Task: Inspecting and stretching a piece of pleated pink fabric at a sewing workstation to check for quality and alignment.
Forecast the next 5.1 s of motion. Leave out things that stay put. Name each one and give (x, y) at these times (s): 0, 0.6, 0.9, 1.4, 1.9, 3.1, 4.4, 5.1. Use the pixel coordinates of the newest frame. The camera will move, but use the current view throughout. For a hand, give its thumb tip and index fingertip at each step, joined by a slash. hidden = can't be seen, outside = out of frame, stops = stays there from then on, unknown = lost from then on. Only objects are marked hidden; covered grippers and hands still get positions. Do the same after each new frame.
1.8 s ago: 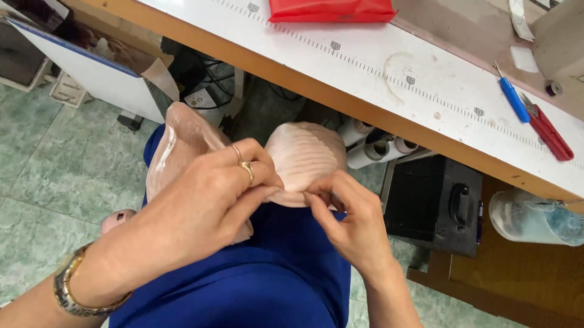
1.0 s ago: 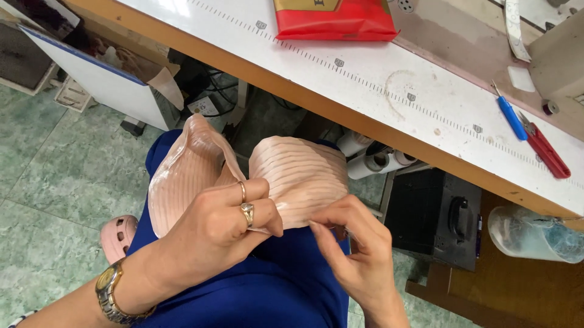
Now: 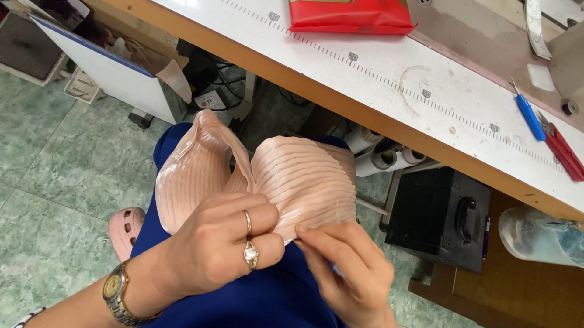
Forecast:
pleated pink fabric: (266, 182) (267, 179) (271, 174) (273, 170) (269, 171) (277, 167) (275, 167) (281, 172)
left hand: (280, 223)/(246, 248) (286, 221)/(287, 226) (276, 206)/(277, 197) (298, 207)/(290, 214) (299, 209)/(303, 219) (289, 211)/(295, 206) (292, 214)/(296, 217) (293, 197)/(299, 211)
right hand: (304, 238)/(305, 232) (360, 218)/(354, 225) (358, 192)/(355, 197) (317, 209)/(317, 214) (309, 211)/(305, 211) (316, 207)/(317, 207) (354, 206)/(349, 208) (324, 211)/(319, 206)

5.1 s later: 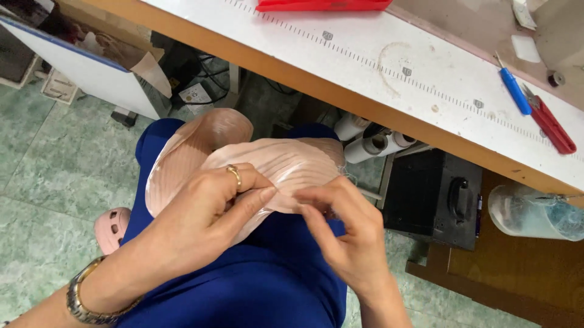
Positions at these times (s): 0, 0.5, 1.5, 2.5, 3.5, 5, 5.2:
pleated pink fabric: (257, 164) (253, 164) (280, 149) (294, 165) (287, 170) (296, 174) (301, 178)
left hand: (269, 189)/(279, 203) (290, 202)/(290, 207) (279, 176)/(274, 188) (290, 198)/(280, 208) (286, 184)/(249, 213) (294, 193)/(291, 211) (284, 181)/(261, 197)
right hand: (304, 202)/(299, 197) (303, 206)/(297, 206) (313, 197)/(316, 193) (312, 205)/(305, 207) (301, 206)/(303, 199) (326, 199)/(324, 208) (353, 186)/(353, 194)

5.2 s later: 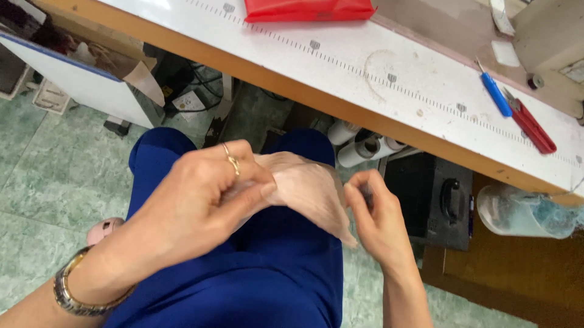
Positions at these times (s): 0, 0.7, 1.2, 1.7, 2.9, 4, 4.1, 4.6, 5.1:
pleated pink fabric: (292, 184) (292, 176) (291, 175) (296, 185) (289, 168) (296, 195) stops
left hand: (275, 187)/(253, 204) (286, 191)/(270, 207) (274, 184)/(270, 211) (282, 189)/(266, 208) (270, 183)/(277, 179) (287, 200)/(263, 225) (291, 204)/(282, 219) (276, 187)/(274, 202) (281, 203)/(279, 218)
right hand: (344, 191)/(345, 199) (298, 210)/(295, 203) (296, 210)/(293, 210) (350, 192)/(346, 195) (308, 209)/(318, 196) (332, 203)/(324, 206) (343, 202)/(335, 204) (340, 205)/(334, 208) (319, 211)/(312, 206)

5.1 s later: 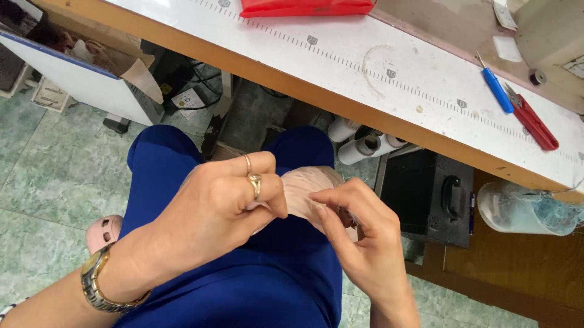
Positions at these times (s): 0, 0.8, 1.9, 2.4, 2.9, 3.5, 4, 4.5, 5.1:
left hand: (279, 198)/(277, 213) (267, 205)/(267, 219) (281, 204)/(266, 219) (289, 208)/(302, 207) (283, 194)/(276, 201) (290, 199)/(290, 208) (299, 212)/(295, 216) (286, 198)/(285, 212) (275, 200)/(271, 216)
right hand: (317, 207)/(310, 202) (346, 196)/(339, 198) (326, 208)/(323, 210) (318, 214)/(314, 212) (314, 209)/(318, 193) (322, 204)/(316, 206) (335, 206)/(328, 208) (320, 215)/(318, 210) (298, 217)/(296, 209)

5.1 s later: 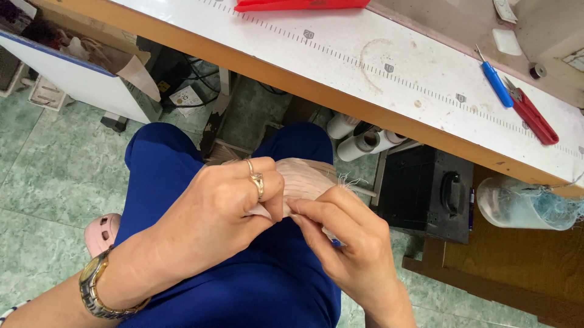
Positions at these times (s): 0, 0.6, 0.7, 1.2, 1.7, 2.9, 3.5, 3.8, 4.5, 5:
pleated pink fabric: (294, 184) (297, 189) (299, 189) (295, 209) (287, 204) (281, 219) (280, 223) (280, 222) (285, 220) (288, 226)
bunch of loose light blue threads: (345, 182) hidden hidden hidden (368, 180) (371, 187) (393, 208) (380, 210) hidden hidden
left hand: (273, 198)/(269, 214) (279, 208)/(265, 215) (295, 213)/(294, 208) (285, 203)/(285, 205) (292, 192)/(294, 202) (299, 198)/(306, 211) (305, 209)/(308, 210) (283, 195)/(293, 195) (296, 191)/(291, 203) (306, 211)/(311, 210)
right hand: (296, 214)/(294, 207) (360, 195)/(353, 197) (345, 200)/(338, 201) (357, 190)/(354, 190) (314, 205)/(311, 196) (315, 209)/(315, 200) (376, 196)/(366, 206) (360, 200)/(357, 205) (323, 222)/(328, 216) (330, 219)/(320, 213)

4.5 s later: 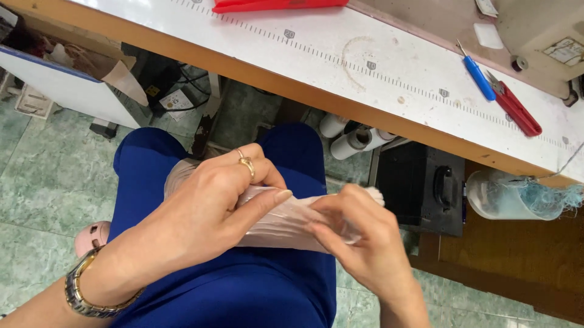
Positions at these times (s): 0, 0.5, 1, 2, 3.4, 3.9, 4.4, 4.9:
pleated pink fabric: (274, 220) (277, 226) (277, 221) (289, 221) (277, 231) (277, 240) (285, 233) (288, 225)
bunch of loose light blue threads: hidden hidden (368, 189) hidden (374, 182) (378, 191) (414, 211) (424, 192)
left hand: (283, 191)/(279, 203) (294, 210)/(299, 209) (303, 208)/(290, 215) (269, 208)/(280, 224) (310, 204)/(319, 208) (310, 202)/(287, 226) (313, 213)/(318, 217) (296, 197)/(303, 197)
right hand: (312, 221)/(317, 215) (318, 218)/(308, 212) (303, 218)/(305, 208) (349, 203)/(344, 213) (321, 209)/(319, 197) (317, 211)/(317, 201) (394, 197)/(379, 209) (408, 192)/(397, 199)

